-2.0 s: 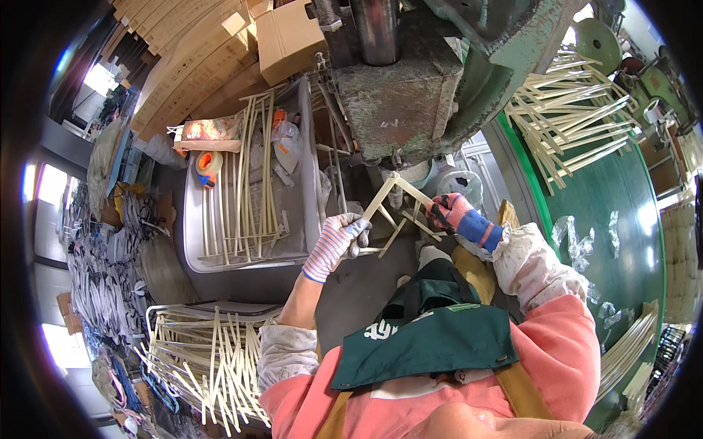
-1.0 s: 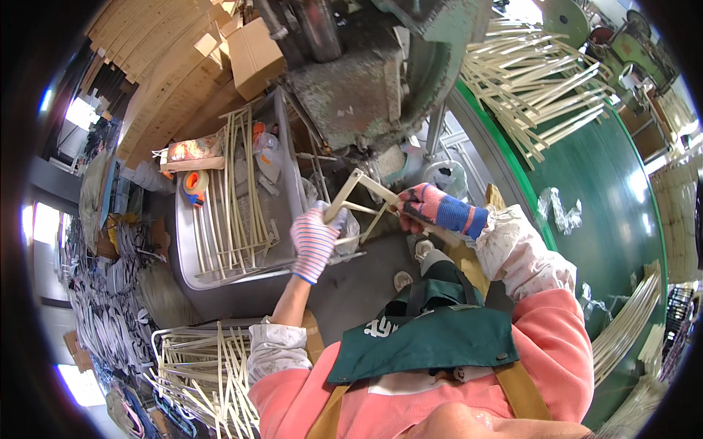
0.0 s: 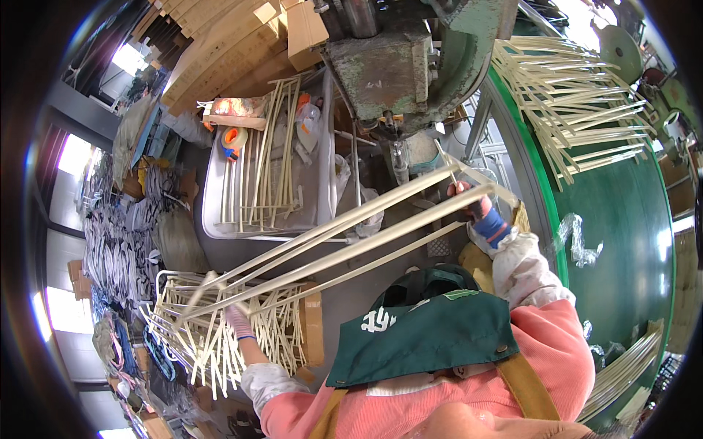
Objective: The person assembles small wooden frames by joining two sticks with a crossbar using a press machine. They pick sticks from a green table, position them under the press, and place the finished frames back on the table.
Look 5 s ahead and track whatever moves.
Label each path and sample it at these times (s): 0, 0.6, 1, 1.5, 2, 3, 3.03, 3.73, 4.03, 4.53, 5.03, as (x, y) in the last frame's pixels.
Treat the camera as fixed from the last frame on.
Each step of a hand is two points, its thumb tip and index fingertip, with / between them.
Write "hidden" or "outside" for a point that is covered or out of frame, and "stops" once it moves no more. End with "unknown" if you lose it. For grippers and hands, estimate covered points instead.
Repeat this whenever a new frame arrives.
cream hinged folding frame: (346, 247) (398, 223) (414, 195) (412, 193) (411, 198) (418, 203) (418, 204) (413, 205) (409, 201) (401, 196) (410, 184)
left hand: (230, 296)/(235, 297) (397, 230)/(401, 221) (398, 163)/(398, 175) (402, 155)/(404, 162) (402, 165)/(406, 168) (393, 171)/(395, 160) (393, 171)/(395, 159) (394, 166)/(399, 155) (395, 163)/(401, 157) (398, 165)/(401, 155) (385, 203)/(391, 213)
right hand: (458, 190)/(450, 192) (429, 210)/(431, 215) (431, 184)/(433, 193) (425, 171)/(426, 182) (415, 140)/(416, 140) (410, 151)/(404, 144) (411, 151)/(404, 146) (409, 174)/(405, 169) (412, 170)/(405, 169) (401, 164)/(397, 161) (442, 184)/(440, 185)

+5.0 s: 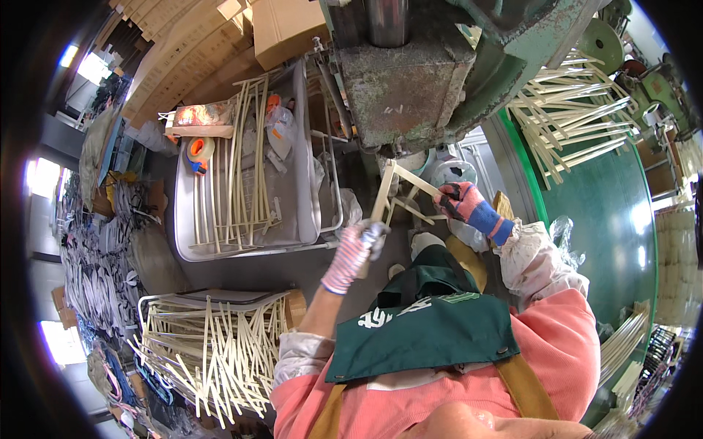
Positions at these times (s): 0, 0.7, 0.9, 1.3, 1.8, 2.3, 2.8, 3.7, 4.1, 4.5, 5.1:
cream hinged folding frame: (402, 195) (394, 194) (404, 197) (421, 241) (551, 288) (616, 269) (596, 107) (580, 143) stops
stack of cream frame halves: (622, 345) (622, 345) (622, 345) (622, 345) (622, 345) (622, 345) (622, 345) (622, 345) (622, 345) (622, 345) (604, 355)
crumpled clear plastic wrap: (565, 239) (565, 239) (565, 239) (565, 239) (565, 239) (565, 239) (565, 239) (565, 239) (565, 239) (569, 333) (592, 353)
left hand: (382, 224)/(387, 233) (355, 215)/(357, 224) (365, 231)/(359, 232) (375, 278)/(366, 266) (555, 325)/(571, 294) (662, 319)/(652, 318) (565, 66)/(558, 66) (518, 75)/(509, 60) (558, 280)/(581, 251) (569, 332)/(584, 335) (588, 344)/(592, 343)
right hand: (438, 196)/(435, 197) (446, 186)/(444, 189) (454, 201)/(453, 195) (502, 249)/(505, 236) (646, 368)/(663, 308) unknown

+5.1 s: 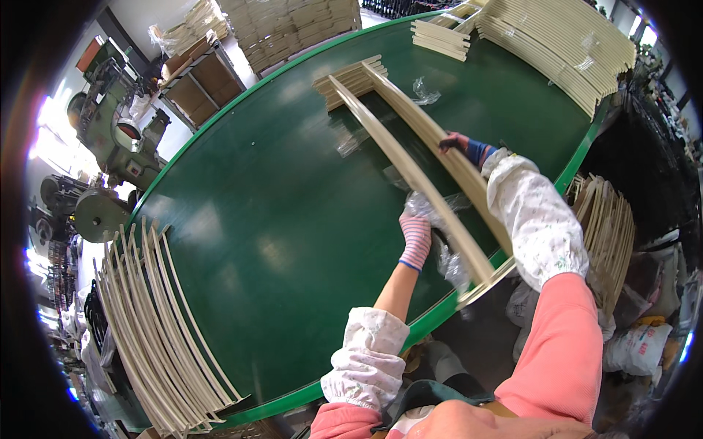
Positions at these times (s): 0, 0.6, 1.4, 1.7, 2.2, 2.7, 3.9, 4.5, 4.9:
stack of cream frame halves: (428, 165) (303, 267) (287, 264) stops
crumpled clear plastic wrap: (434, 230) (288, 342) (277, 418) (359, 385) (449, 409) (466, 420) hidden (463, 382) (475, 382)
clear plastic wrap strip: (398, 179) (398, 179) (410, 311) (439, 355) (449, 409) hidden hidden hidden hidden
long clear plastic wrap strip: (354, 140) (354, 140) (354, 282) (391, 314) (440, 398) (442, 364) (443, 354) (479, 364) (503, 369)
left hand: (418, 206)/(415, 196) (274, 299)/(279, 307) (255, 437)/(250, 434) (395, 399)/(395, 395) (459, 421)/(461, 416) (456, 417)/(465, 411) (410, 372)/(404, 374) (479, 379)/(478, 373) (487, 381)/(492, 377)
right hand: (439, 144)/(435, 147) (309, 255)/(323, 219) (427, 295)/(414, 295) (456, 362)/(443, 362) (458, 415)/(455, 411) (475, 431)/(463, 421) (446, 353)/(443, 348) (476, 368)/(480, 363) (485, 389)/(488, 380)

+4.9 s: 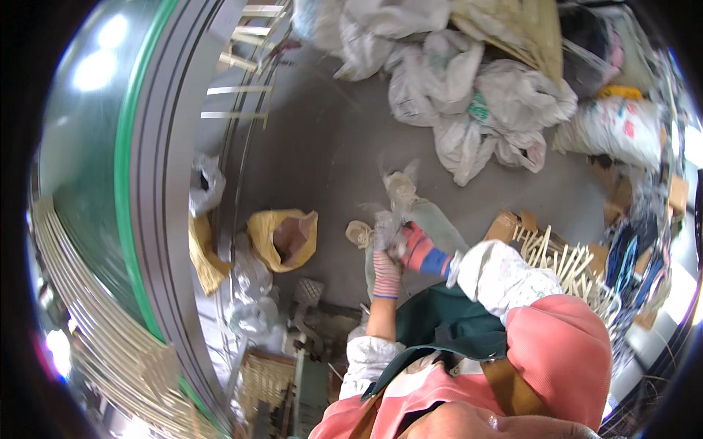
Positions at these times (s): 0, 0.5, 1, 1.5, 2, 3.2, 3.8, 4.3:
crumpled clear plastic wrap: (387, 233) (416, 198) outside hidden hidden hidden hidden hidden
clear plastic wrap strip: hidden (416, 198) outside hidden hidden hidden hidden hidden
long clear plastic wrap strip: (390, 214) (420, 198) outside hidden hidden hidden hidden hidden
left hand: (375, 241)/(389, 227) (423, 188)/(423, 188) outside outside (306, 39)/(307, 41) (299, 369)/(295, 360) (165, 368)/(143, 379) (115, 385)/(109, 403)
right hand: (391, 247)/(394, 229) (415, 218)/(410, 167) outside (337, 7)/outside outside (120, 370)/(114, 368) unknown

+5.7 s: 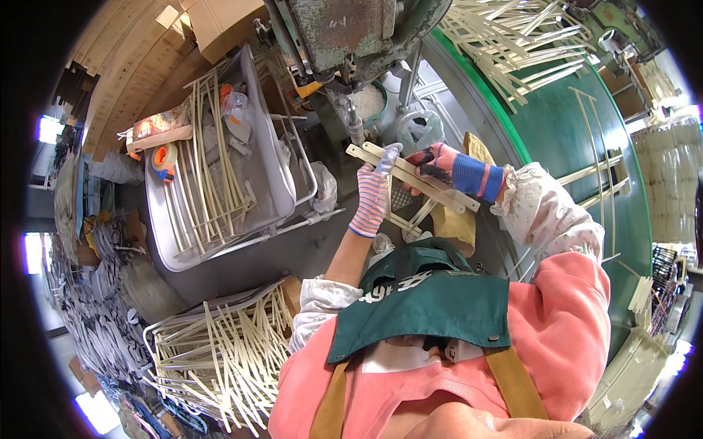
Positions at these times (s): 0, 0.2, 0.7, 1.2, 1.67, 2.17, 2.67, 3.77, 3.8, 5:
cream two-rod frame half: (404, 182) (395, 186) (368, 198) (349, 223) (321, 267) (294, 283) (356, 198) (380, 165) (379, 164) (365, 209)
cream two-rod frame half: (422, 178) (412, 184) (376, 178) (334, 184) (290, 226) (470, 159) (402, 186) (394, 150) (393, 150) (387, 153)
left hand: (393, 154)/(400, 152) (385, 154)/(389, 154) (374, 152)/(377, 153) (274, 179)/(288, 182) (161, 286)/(186, 309) (295, 234)/(300, 226) (351, 141)/(355, 144) (358, 117)/(363, 122) (358, 116)/(362, 121) (339, 176)/(342, 171)
right hand: (415, 172)/(402, 169) (408, 179)/(396, 176) (388, 186)/(381, 185) (403, 171)/(401, 174) (424, 183)/(419, 182) (598, 81)/(597, 77) (411, 179)/(394, 182) (364, 108)/(358, 109) (364, 109)/(358, 110) (351, 107)/(348, 108)

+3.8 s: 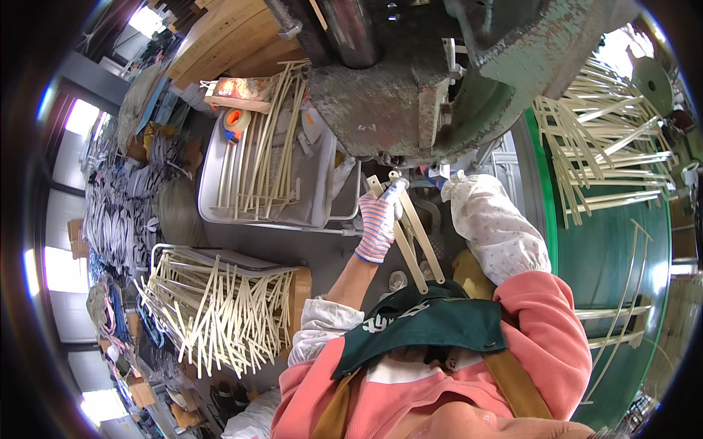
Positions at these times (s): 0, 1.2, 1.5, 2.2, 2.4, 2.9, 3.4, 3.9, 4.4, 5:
cream two-rod frame half: (400, 236) (372, 267) (351, 248) (375, 228) (375, 226) (369, 222) (375, 214) (367, 205) (369, 193) (309, 316)
cream two-rod frame half: (418, 228) (420, 223) (423, 222) (423, 219) (426, 220) (439, 218) (431, 212) (434, 203) (428, 200) (297, 255)
left hand: (401, 183)/(404, 189) (363, 229)/(369, 225) (354, 211)/(361, 208) (395, 185)/(401, 177) (398, 186)/(402, 180) (397, 189)/(402, 172) (382, 209)/(382, 199) (361, 210)/(361, 222) (362, 207)/(361, 210) (158, 284)/(158, 272)
right hand: (430, 160)/(425, 158) (405, 166)/(403, 165) (397, 166)/(402, 162) (417, 214)/(416, 179) (424, 212)/(417, 172) (427, 203)/(410, 178) (426, 201)/(417, 172) (443, 209)/(441, 213) (435, 213)/(434, 221) (479, 236)/(476, 235)

